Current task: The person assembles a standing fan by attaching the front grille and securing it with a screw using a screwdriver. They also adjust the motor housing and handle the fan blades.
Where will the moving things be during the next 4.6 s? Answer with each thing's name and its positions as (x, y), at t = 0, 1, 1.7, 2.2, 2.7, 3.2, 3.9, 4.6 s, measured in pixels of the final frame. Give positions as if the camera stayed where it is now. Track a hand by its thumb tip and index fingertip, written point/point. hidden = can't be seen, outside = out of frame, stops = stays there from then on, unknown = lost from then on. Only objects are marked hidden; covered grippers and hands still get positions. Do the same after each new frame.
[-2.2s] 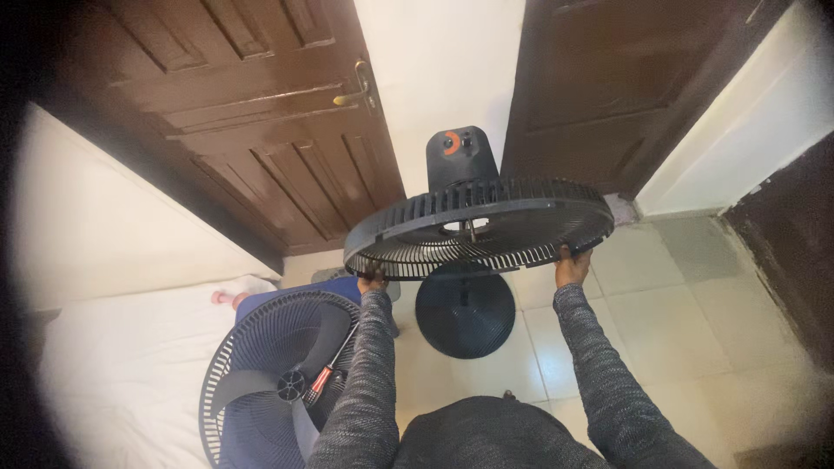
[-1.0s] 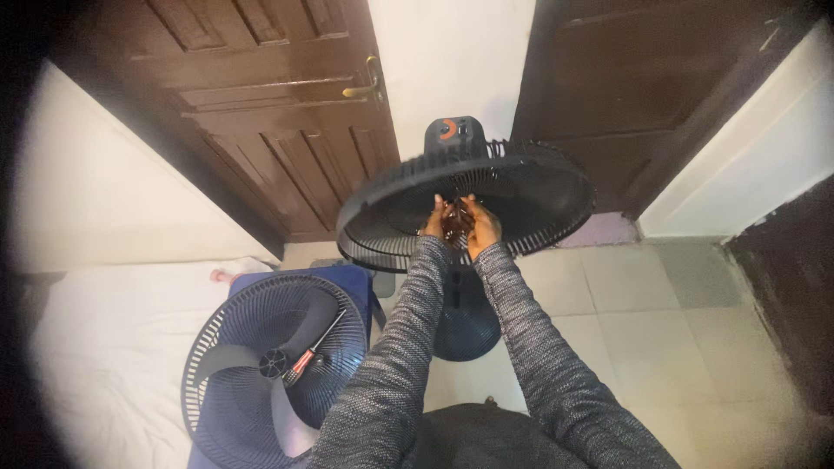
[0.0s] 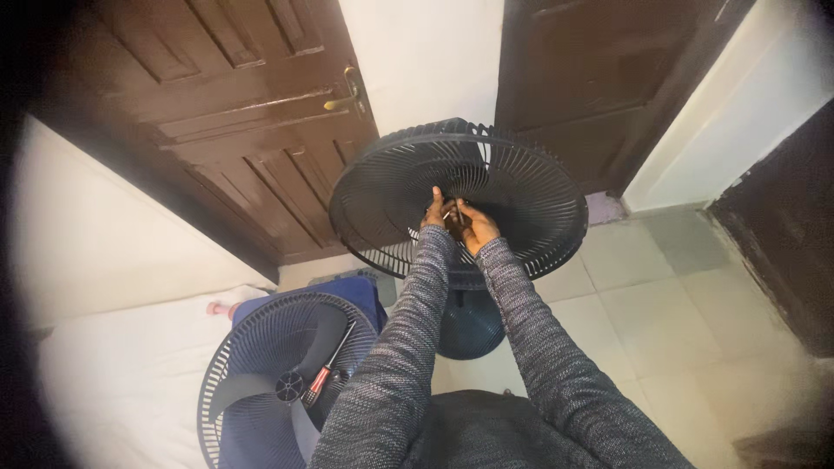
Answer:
black rear fan grille: (457, 208) (464, 206) (465, 202) (467, 202) (463, 203) (463, 205) (470, 205) (484, 209)
black fan motor housing with orange dial: (443, 128) (444, 133) (443, 133) (445, 134) (442, 135) (441, 137) (447, 139) (449, 144)
left hand: (433, 188)/(452, 203) (449, 190)/(455, 199) (444, 190)/(455, 198) (449, 191)/(453, 199) (440, 191)/(450, 199) (444, 194)/(450, 201) (448, 199)/(454, 203) (408, 247)/(413, 243)
right hand: (463, 214)/(457, 204) (469, 201)/(464, 198) (468, 200)/(463, 197) (471, 195)/(465, 195) (466, 198)/(458, 197) (464, 199)/(458, 200) (469, 205)/(460, 202) (430, 250)/(422, 251)

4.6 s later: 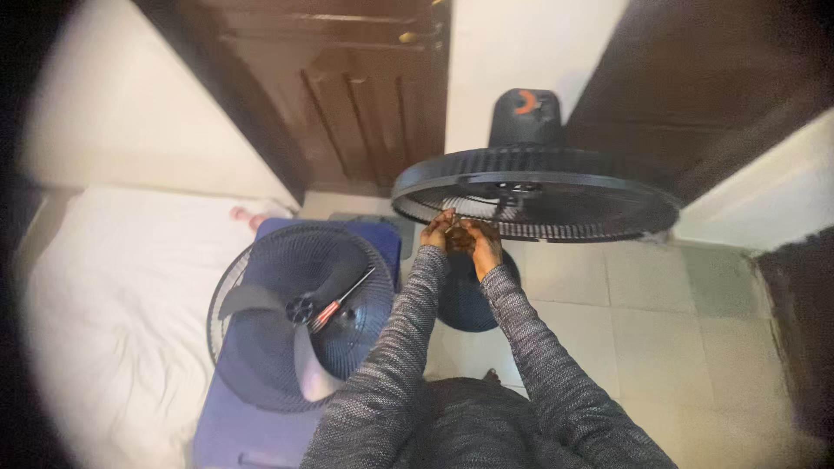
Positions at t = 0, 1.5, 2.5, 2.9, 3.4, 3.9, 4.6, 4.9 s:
screwdriver with flag-patterned handle: (339, 301) (336, 300) (365, 297) (364, 297) (361, 303) (356, 310) stops
left hand: (448, 216)/(453, 212) (355, 337)/(337, 318) (354, 335)/(350, 325) (356, 332)/(352, 327) (344, 322)/(334, 316) stops
right hand: (472, 226)/(463, 224) (358, 305)/(348, 294) (346, 310)/(343, 306) (345, 312)/(340, 307) (353, 313)/(344, 309) (338, 310)/(334, 303) (337, 310)/(339, 306) (342, 302)/(341, 299)

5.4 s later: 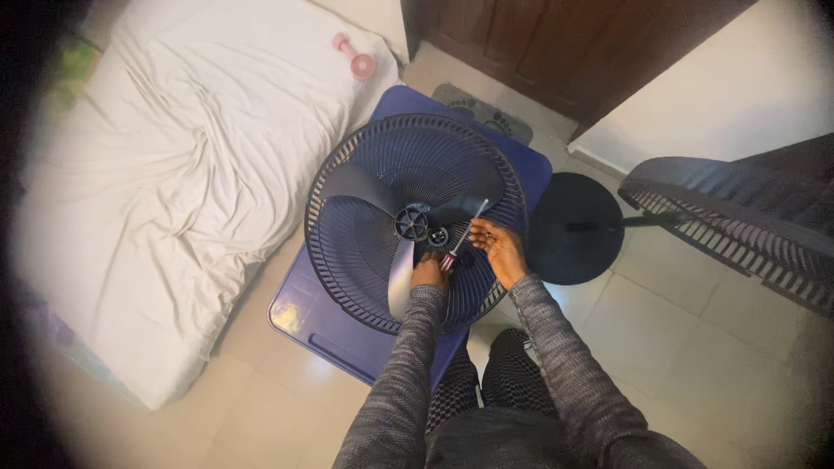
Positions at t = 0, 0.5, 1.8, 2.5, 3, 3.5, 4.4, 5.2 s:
black rear fan grille: (732, 224) (732, 224) (732, 224) (732, 224) (732, 224) (732, 224) (751, 230) (744, 228)
screwdriver with flag-patterned handle: (457, 248) (493, 206) (690, 315) (662, 284) (669, 286) (659, 287) (674, 326) (683, 326)
left hand: (448, 269)/(441, 256) (493, 234)/(485, 214) (727, 274)/(719, 286) (718, 268)/(697, 273) (719, 281)/(696, 270) (694, 240)/(700, 239) (706, 220)/(715, 210) (704, 220)/(709, 206)
right hand: (492, 227)/(476, 225) (490, 219)/(486, 210) (696, 315)/(684, 308) (772, 314)/(815, 287) (762, 317)/outside (657, 317)/(706, 283) (655, 342)/(651, 323) (663, 338)/(662, 320)

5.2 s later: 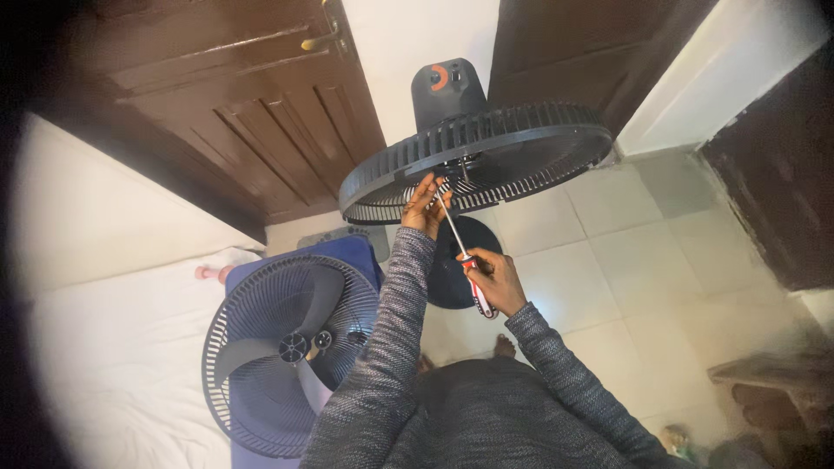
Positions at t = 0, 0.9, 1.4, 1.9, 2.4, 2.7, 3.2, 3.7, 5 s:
black rear fan grille: (474, 163) (470, 163) (464, 164) (472, 165) (471, 160) (468, 164) (463, 161) (457, 154) (463, 152)
screwdriver with flag-patterned handle: (464, 254) (479, 250) (487, 252) (485, 242) (494, 235) (500, 236) (503, 236) (502, 234) (489, 217)
left hand: (429, 187)/(431, 175) (436, 186)/(438, 175) (440, 187)/(445, 180) (449, 172)/(459, 173) (447, 164)/(449, 167) (445, 155)/(447, 162) (446, 146)/(444, 164) (442, 137)/(437, 160) (448, 137)/(456, 149)
right hand: (469, 270)/(461, 260) (485, 260)/(472, 253) (494, 260)/(478, 259) (496, 250)/(478, 248) (504, 245)/(486, 240) (513, 246)/(493, 242) (514, 246)/(496, 243) (514, 241)/(496, 239) (500, 222)/(480, 219)

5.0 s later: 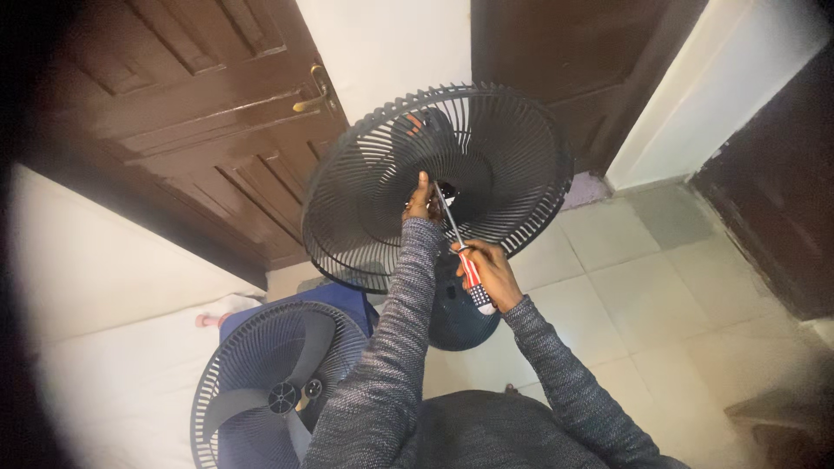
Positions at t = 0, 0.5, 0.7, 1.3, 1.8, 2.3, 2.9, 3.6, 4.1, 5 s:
black rear fan grille: (437, 188) (438, 180) (442, 177) (440, 172) (439, 170) (435, 171) (437, 167) stops
screwdriver with flag-patterned handle: (461, 248) (458, 237) (458, 235) (457, 230) (456, 225) (451, 227) (452, 224) (454, 215) stops
left hand: (422, 174)/(433, 186) (420, 167)/(433, 181) (420, 164)/(434, 179) (421, 160)/(437, 172) (434, 179)/(430, 167) (435, 192)/(424, 169) (439, 193)/(425, 168) (443, 190)/(452, 190) (443, 184)/(447, 185) (447, 185)/(445, 185)
right hand: (471, 251)/(453, 250) (467, 241)/(448, 242) (465, 239)/(448, 238) (461, 232)/(446, 232) (461, 227)/(447, 228) (458, 228)/(443, 229) (454, 222)/(441, 225) (460, 211)/(449, 216) (456, 222)/(459, 223) (458, 222)/(458, 227)

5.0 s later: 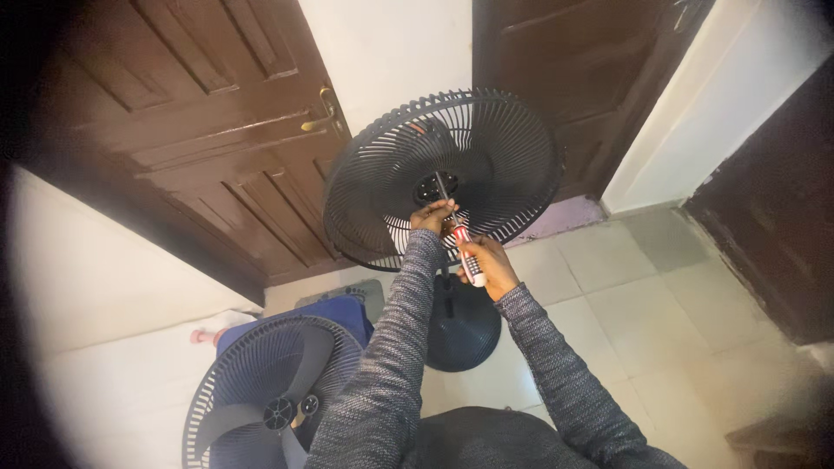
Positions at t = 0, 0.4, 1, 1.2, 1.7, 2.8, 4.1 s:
left hand: (451, 202)/(450, 202) (453, 209)/(458, 209) (454, 206)/(456, 211) (454, 210)/(455, 213) (456, 210)/(456, 210) (453, 215)/(454, 209) (434, 197)/(429, 174)

